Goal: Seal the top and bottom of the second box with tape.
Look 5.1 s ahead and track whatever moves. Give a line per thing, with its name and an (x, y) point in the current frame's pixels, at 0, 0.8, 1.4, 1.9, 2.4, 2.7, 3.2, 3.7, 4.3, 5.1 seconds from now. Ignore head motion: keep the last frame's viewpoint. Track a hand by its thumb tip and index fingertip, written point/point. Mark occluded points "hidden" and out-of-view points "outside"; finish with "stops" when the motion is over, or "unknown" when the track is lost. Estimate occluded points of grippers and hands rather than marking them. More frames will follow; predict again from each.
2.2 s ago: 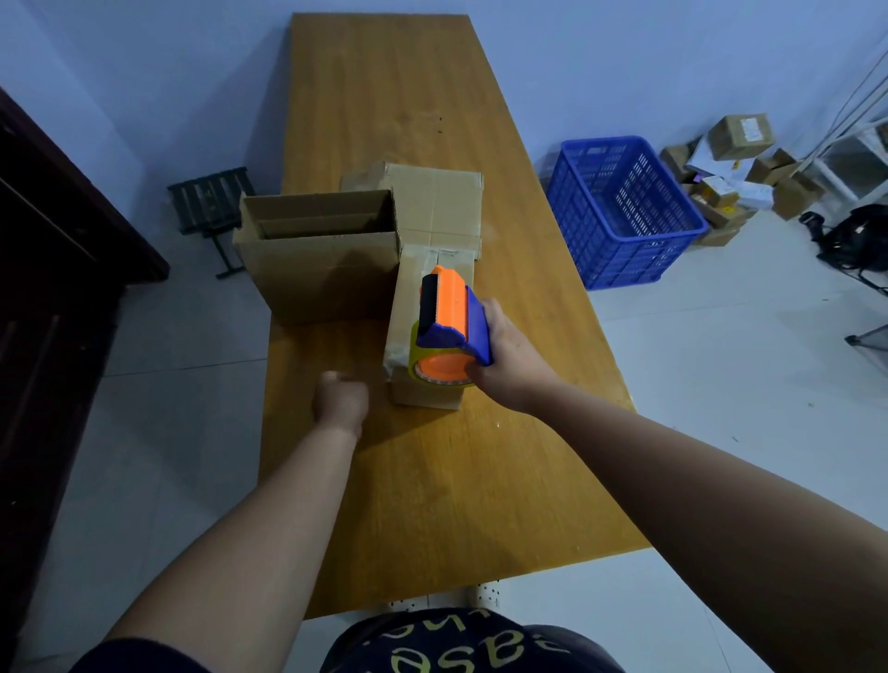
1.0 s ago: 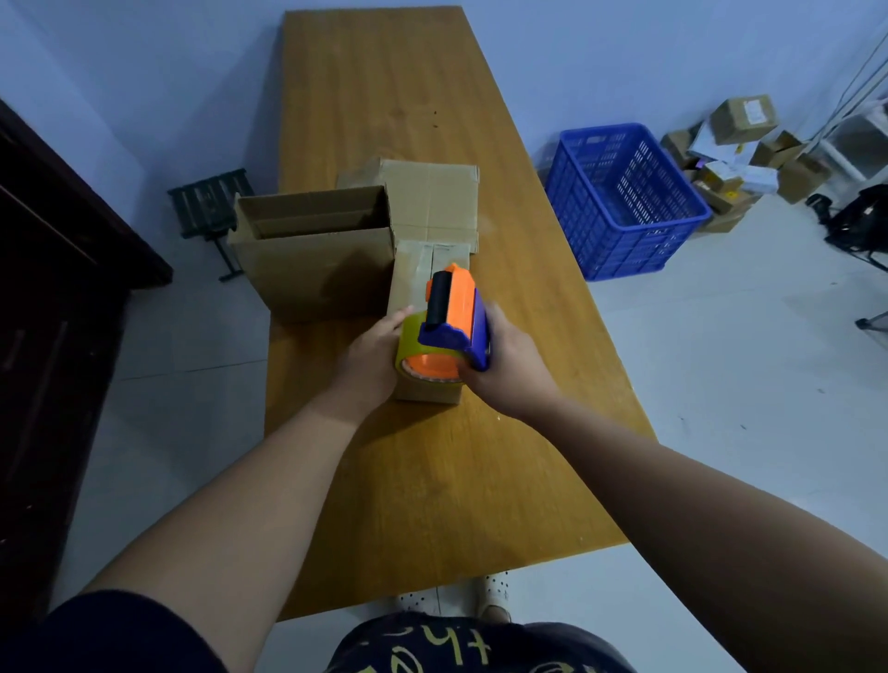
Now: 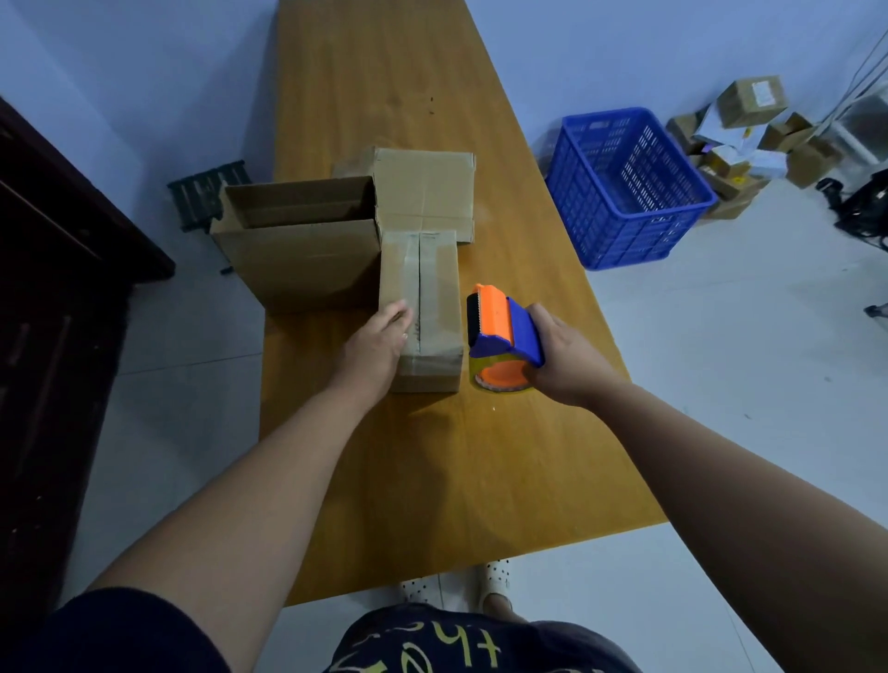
orange and blue tape dispenser: (502, 340) (514, 354) (535, 374) (539, 358) (548, 365) (562, 362) (589, 349) (543, 370) (562, 370) (575, 360)
cardboard box with taped seam: (420, 309) (433, 324) (441, 352) (444, 345) (447, 343) stops
left hand: (399, 332)/(407, 302) (436, 355)/(418, 322) (459, 374)/(478, 327) (496, 358)/(473, 312) stops
right hand: (524, 365)/(519, 336) (526, 381)/(520, 336) (542, 392)/(541, 357) (556, 375)/(550, 338) (570, 373)/(567, 352) (579, 373)/(578, 344) (603, 369)/(599, 333) (574, 370)/(554, 333) (531, 338)/(535, 345) (543, 379)/(552, 363)

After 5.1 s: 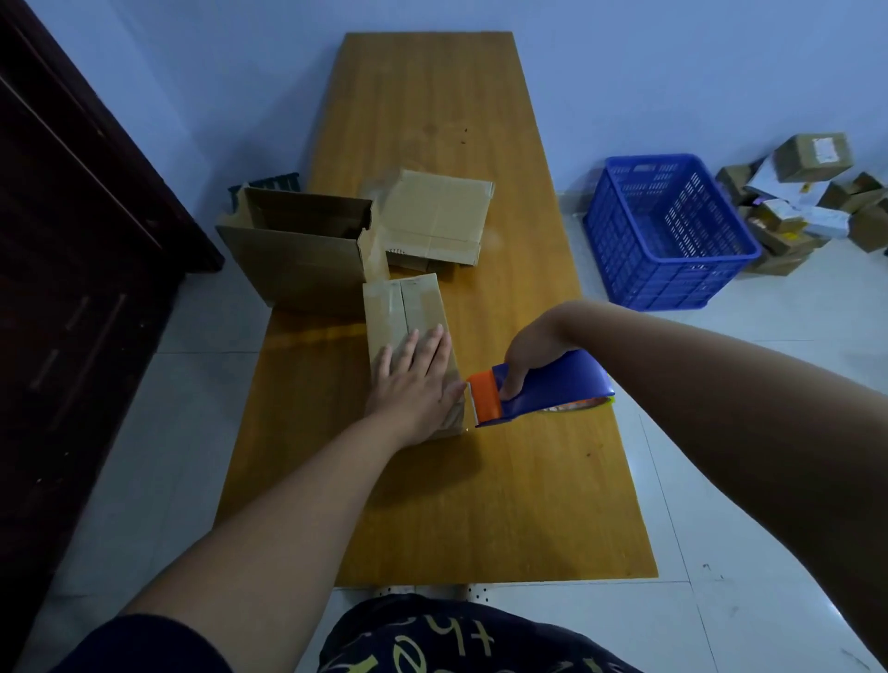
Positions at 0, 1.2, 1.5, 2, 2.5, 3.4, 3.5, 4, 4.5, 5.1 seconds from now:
orange and blue tape dispenser: (542, 390) (548, 405) (534, 395) (580, 446) (524, 395) (520, 394) (519, 394) (514, 391) (506, 401) (506, 401)
right hand: (505, 404)/(522, 391) (505, 410)/(523, 398) (497, 404)/(514, 386) (549, 435)/(571, 426) (493, 406)/(515, 370) (469, 385)/(487, 370) (470, 385)/(484, 368) (478, 363)/(484, 337) (463, 385)/(450, 404) (468, 386)/(464, 387)

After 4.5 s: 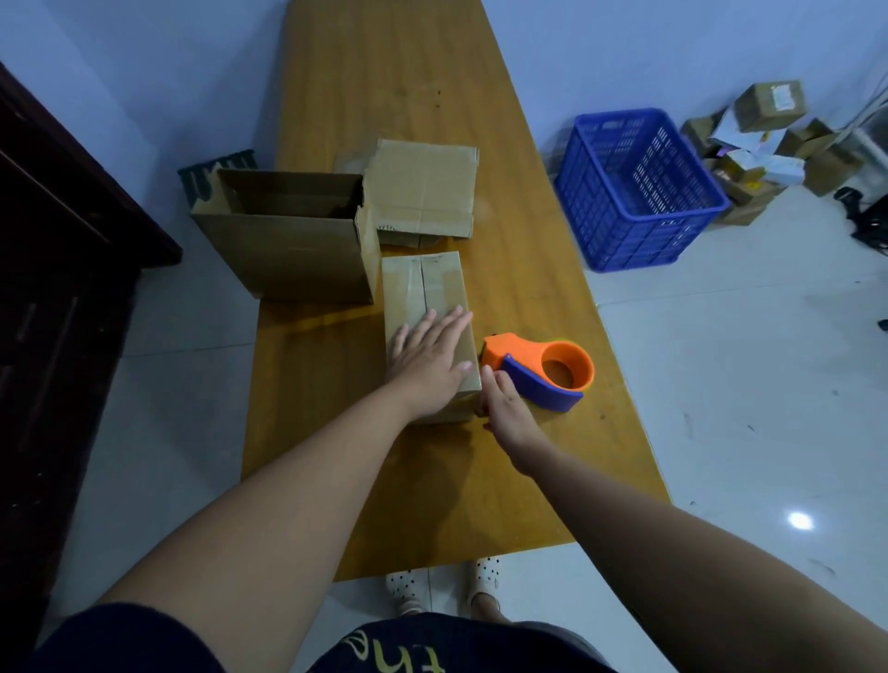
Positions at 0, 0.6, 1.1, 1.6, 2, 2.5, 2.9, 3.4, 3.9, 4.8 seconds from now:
left hand: (470, 354)/(469, 305) (471, 354)/(465, 303) (443, 342)/(450, 286) (402, 394)/(404, 413) (444, 423)/(441, 416) (442, 411)/(437, 402) (454, 417)/(446, 399) (448, 404)/(443, 403) (446, 408)/(452, 410) (392, 461)/(400, 457)
right hand: (483, 362)/(469, 383) (488, 362)/(478, 364) (473, 373)/(445, 353) (477, 382)/(440, 351) (481, 382)/(440, 351) (479, 383)/(439, 349) (480, 382)/(440, 348) (475, 379)/(439, 347) (480, 382)/(438, 347) (485, 393)/(438, 351)

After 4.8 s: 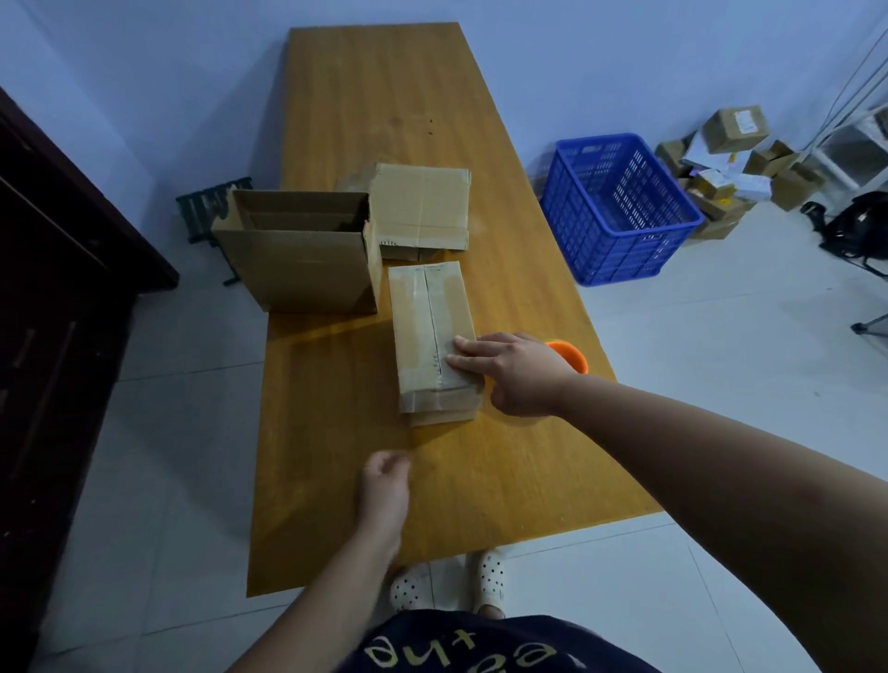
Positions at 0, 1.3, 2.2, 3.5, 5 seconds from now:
left hand: (404, 454)/(411, 452) (409, 385)/(412, 344) (409, 415)/(409, 371) (424, 391)/(416, 338) (429, 402)/(420, 347)
right hand: (489, 387)/(444, 349) (473, 388)/(446, 352) (472, 399)/(451, 357) (464, 387)/(444, 352) (463, 405)/(452, 362)

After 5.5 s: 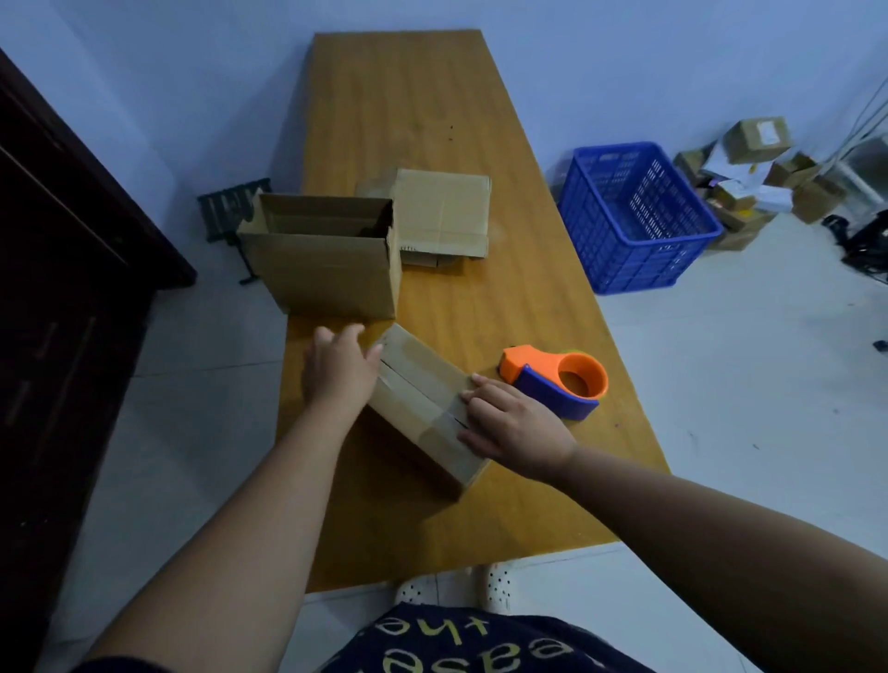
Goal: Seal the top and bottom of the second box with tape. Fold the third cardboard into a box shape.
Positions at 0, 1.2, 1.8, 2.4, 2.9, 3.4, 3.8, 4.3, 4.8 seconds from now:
cardboard box with taped seam: (423, 409) (408, 427) (424, 391) (427, 415) (428, 414) (393, 368) (353, 329) (338, 302) (364, 263)
left hand: (379, 337)/(361, 318) (326, 385)/(342, 427) (317, 363)/(333, 357) (399, 416)/(336, 377) (358, 403)/(342, 391) (306, 341)/(295, 339) (253, 298)/(251, 293) (268, 263)/(218, 240) (297, 272)/(245, 247)
right hand: (460, 426)/(467, 415) (470, 403)/(476, 380) (515, 332)/(477, 347) (461, 427)/(456, 354) (487, 386)/(490, 343) (474, 340)/(468, 334) (424, 317)/(426, 281) (392, 285)/(384, 206) (425, 222)/(411, 199)

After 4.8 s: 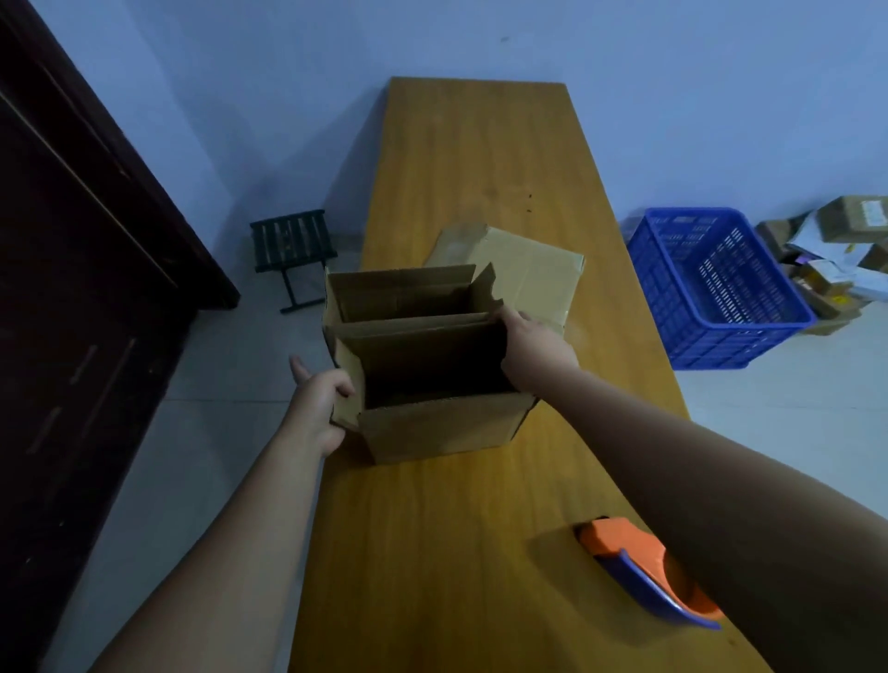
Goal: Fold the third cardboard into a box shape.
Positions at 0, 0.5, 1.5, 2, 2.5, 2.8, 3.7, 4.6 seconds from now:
cardboard box with taped seam: (431, 390) (451, 359) (474, 334) (485, 322) (486, 319) (480, 327) (434, 446) (384, 638)
flattened cardboard box: (520, 278) (520, 278) (520, 278) (520, 278) (558, 267) (573, 221) (472, 235) (519, 458)
left hand: (353, 396)/(295, 352) (378, 345)/(352, 312) (514, 369)/(496, 354) (517, 373)/(494, 366) (514, 364)/(494, 356) (509, 368)/(490, 355) (466, 389)/(481, 404) (327, 507)/(354, 513)
right hand: (511, 350)/(496, 316) (516, 322)/(510, 302) (563, 326)/(558, 329) (580, 288)/(551, 290) (594, 287)/(584, 286) (639, 237)/(625, 237) (716, 234)/(642, 198) (680, 566)/(560, 473)

